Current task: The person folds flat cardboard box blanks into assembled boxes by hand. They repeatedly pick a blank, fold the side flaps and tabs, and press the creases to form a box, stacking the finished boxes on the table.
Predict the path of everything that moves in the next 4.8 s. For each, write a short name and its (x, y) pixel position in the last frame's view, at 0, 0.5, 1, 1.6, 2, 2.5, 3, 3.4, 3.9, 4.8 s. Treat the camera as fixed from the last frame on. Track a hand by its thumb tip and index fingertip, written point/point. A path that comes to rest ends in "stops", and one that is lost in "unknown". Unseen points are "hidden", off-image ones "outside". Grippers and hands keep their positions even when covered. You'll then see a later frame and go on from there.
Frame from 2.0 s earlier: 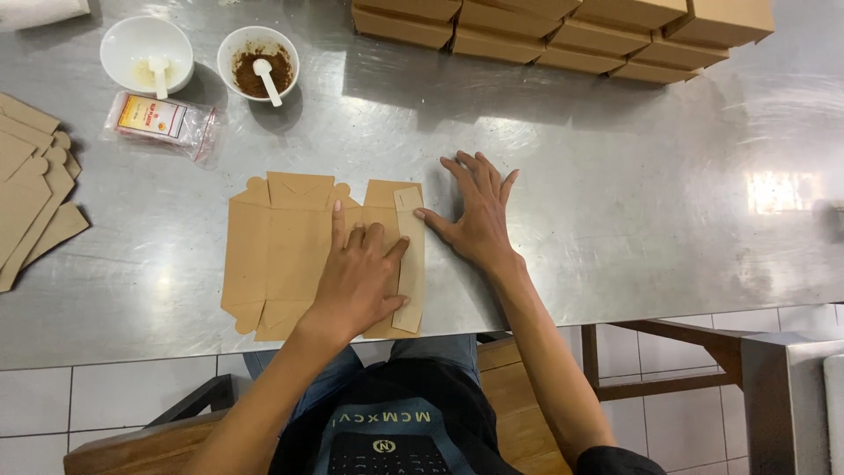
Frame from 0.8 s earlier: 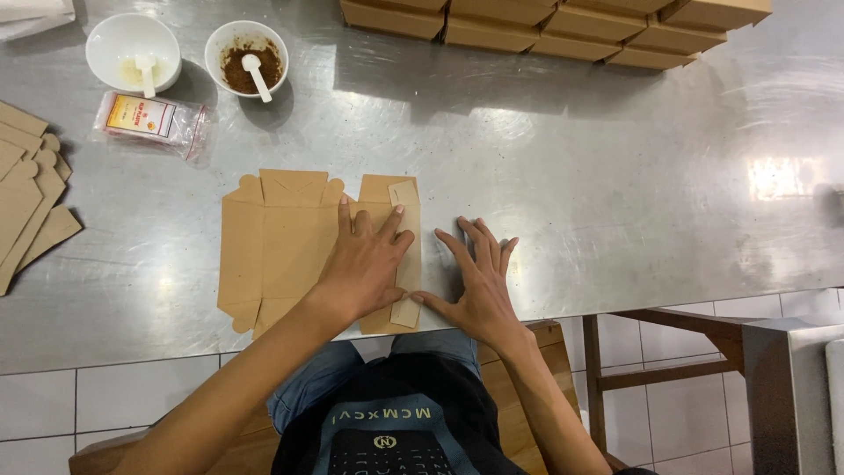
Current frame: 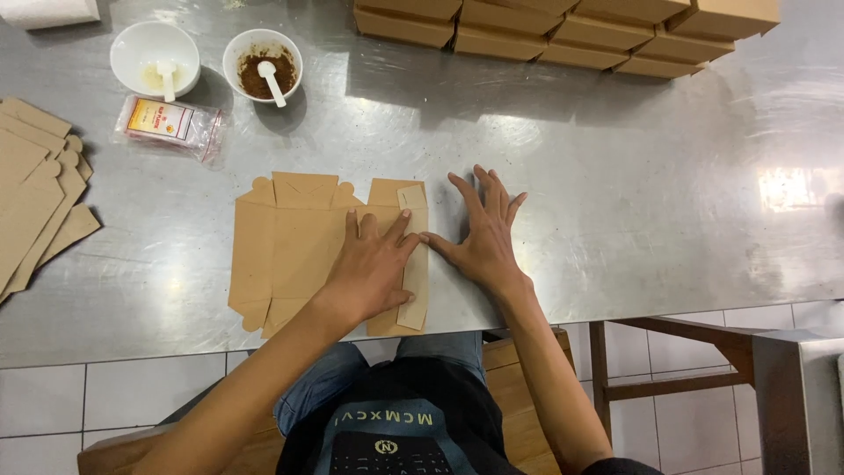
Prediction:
right hand: (419, 237)/(449, 177) (421, 205)/(453, 152) (421, 225)/(448, 172) (420, 269)/(443, 213) (423, 297)/(443, 236) (420, 267)/(442, 209) (424, 223)/(447, 168) (423, 214)/(446, 164) (422, 258)/(440, 204) (420, 268)/(441, 205)

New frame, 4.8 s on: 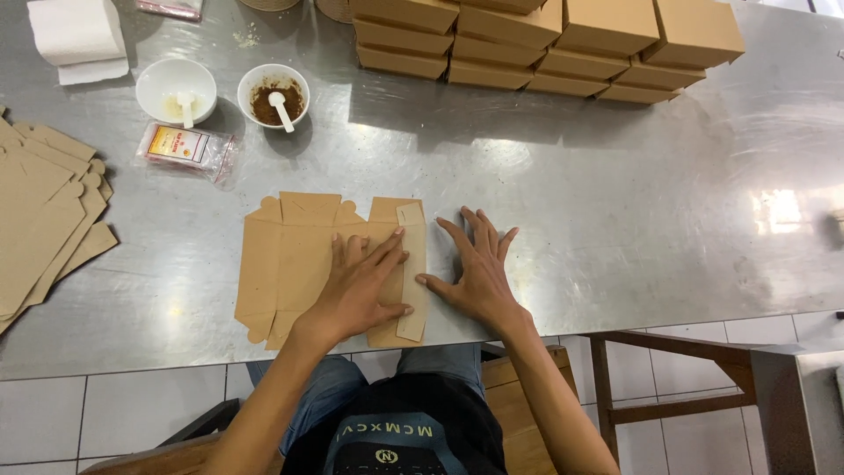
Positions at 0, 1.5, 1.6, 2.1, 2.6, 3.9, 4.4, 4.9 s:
flat brown cardboard box blank: (331, 270) (329, 290) (318, 281) (322, 286) (319, 292) stops
left hand: (401, 312)/(404, 262) (230, 337)/(226, 326) (240, 349)/(207, 299) (334, 295)/(321, 258) (414, 311)/(396, 244) (431, 324)/(415, 266) stops
right hand: (417, 281)/(436, 221) (430, 290)/(422, 292) (447, 281)/(437, 277) (419, 288)/(418, 268) (444, 256)/(447, 225) (434, 259)/(438, 220) (410, 258)/(417, 193) (404, 258)/(409, 194)

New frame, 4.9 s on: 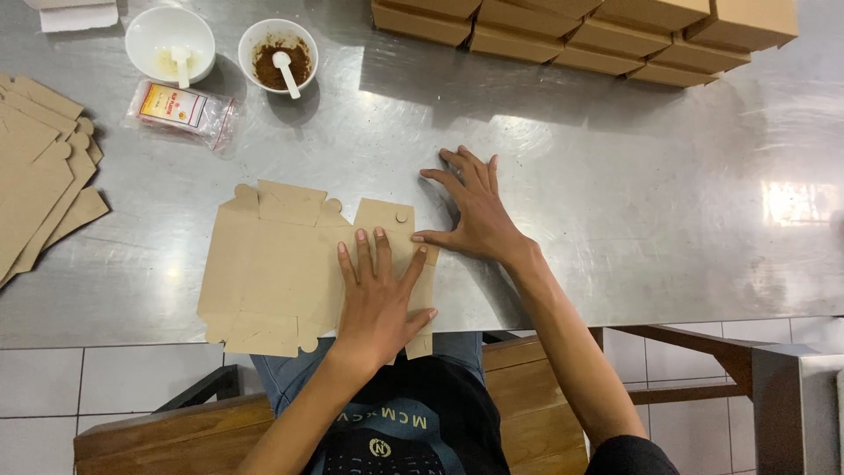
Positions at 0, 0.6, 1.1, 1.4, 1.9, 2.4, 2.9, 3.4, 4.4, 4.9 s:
left hand: (434, 312)/(421, 249) (434, 311)/(425, 252) (434, 311)/(424, 253) (435, 311)/(425, 252) (434, 312)/(427, 250) (434, 310)/(421, 257) (437, 363)/(421, 258) (416, 374)/(421, 254) (445, 362)/(417, 253) (411, 249)/(392, 213)
right hand: (412, 241)/(420, 173) (436, 248)/(453, 176) (412, 241)/(434, 154) (406, 239)/(424, 155) (425, 249)/(446, 164) (431, 251)/(453, 165) (405, 239)/(426, 157) (421, 249)/(440, 171) (407, 234)/(430, 161) (457, 239)/(453, 217)

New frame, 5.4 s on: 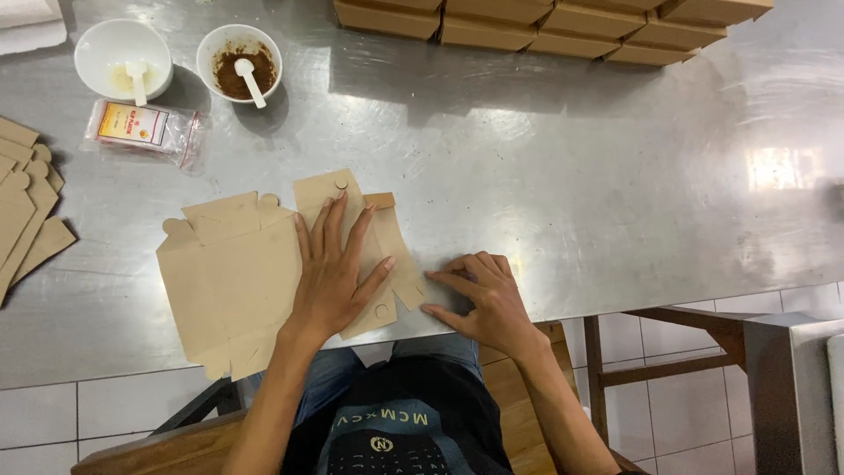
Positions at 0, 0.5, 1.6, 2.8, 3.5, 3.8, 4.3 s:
right hand: (425, 305)/(428, 279) (422, 294)/(422, 277) (419, 291)/(413, 270) (391, 287)/(417, 233) (417, 280)/(419, 237) (412, 278)/(419, 236) (393, 280)/(422, 230)

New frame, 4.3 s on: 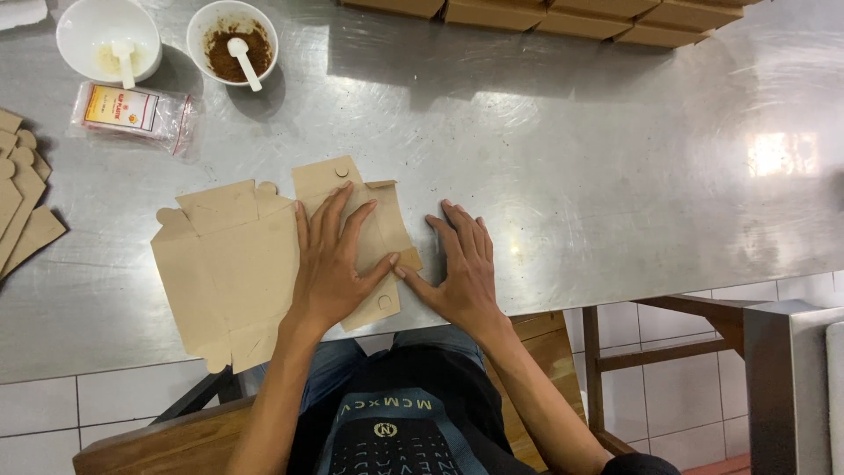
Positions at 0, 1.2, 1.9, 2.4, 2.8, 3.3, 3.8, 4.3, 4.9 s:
right hand: (397, 271)/(426, 219) (408, 271)/(433, 199) (394, 279)/(427, 199) (416, 267)/(441, 199) (401, 276)/(433, 197) (393, 281)/(429, 201) (410, 270)/(436, 202) (399, 276)/(430, 205) (407, 279)/(417, 233)

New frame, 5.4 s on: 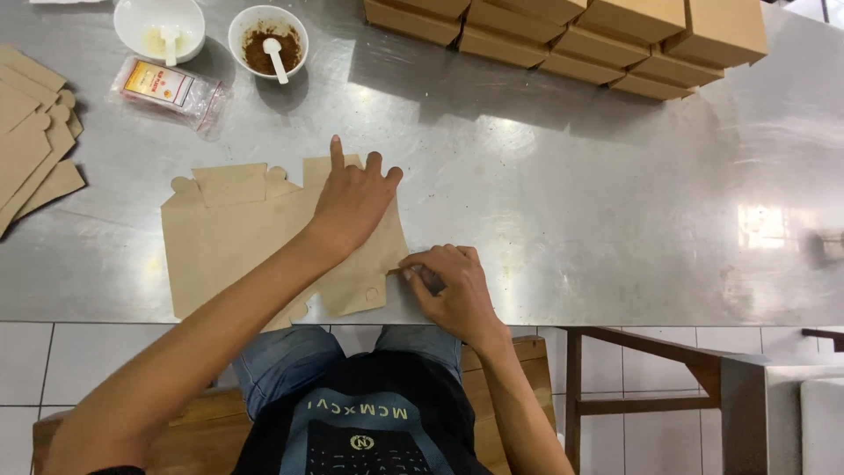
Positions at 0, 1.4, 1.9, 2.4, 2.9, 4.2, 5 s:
flat brown cardboard box blank: (283, 241) (257, 239) stops
left hand: (370, 203)/(388, 179) (342, 201)/(359, 190) (354, 261)/(351, 209) stops
right hand: (408, 273)/(400, 272) (364, 275)/(351, 254) (359, 275)/(361, 214) (353, 281)/(366, 185) (341, 279)/(343, 186) (348, 283)/(367, 191) (340, 283)/(354, 195)

